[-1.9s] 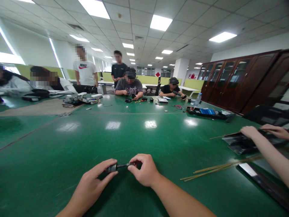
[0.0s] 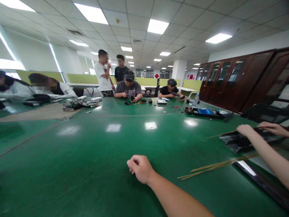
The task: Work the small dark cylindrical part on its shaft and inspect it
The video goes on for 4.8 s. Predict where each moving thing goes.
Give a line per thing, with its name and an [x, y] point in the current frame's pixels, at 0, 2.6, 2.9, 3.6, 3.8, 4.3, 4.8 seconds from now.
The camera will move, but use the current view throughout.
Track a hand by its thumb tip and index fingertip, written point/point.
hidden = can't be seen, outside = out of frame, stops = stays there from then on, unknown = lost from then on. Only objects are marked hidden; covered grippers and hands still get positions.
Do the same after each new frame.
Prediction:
small dark cylindrical part with shaft: hidden hidden [104, 162] [121, 170] [121, 171] stops
right hand: [128, 163]/[129, 168] [116, 195]/[113, 183] [128, 172]/[125, 161] [126, 174]/[124, 166] [125, 174]/[123, 168] [124, 175]/[123, 171] [124, 175]/[123, 172]

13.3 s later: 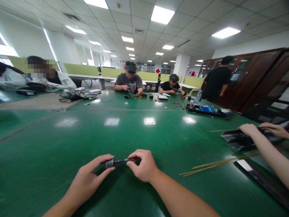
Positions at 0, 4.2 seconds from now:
small dark cylindrical part with shaft: [116, 162] [93, 154]
left hand: [112, 169]/[112, 157] [105, 159]/[104, 146]
right hand: [129, 163]/[129, 160] [131, 165]/[132, 150]

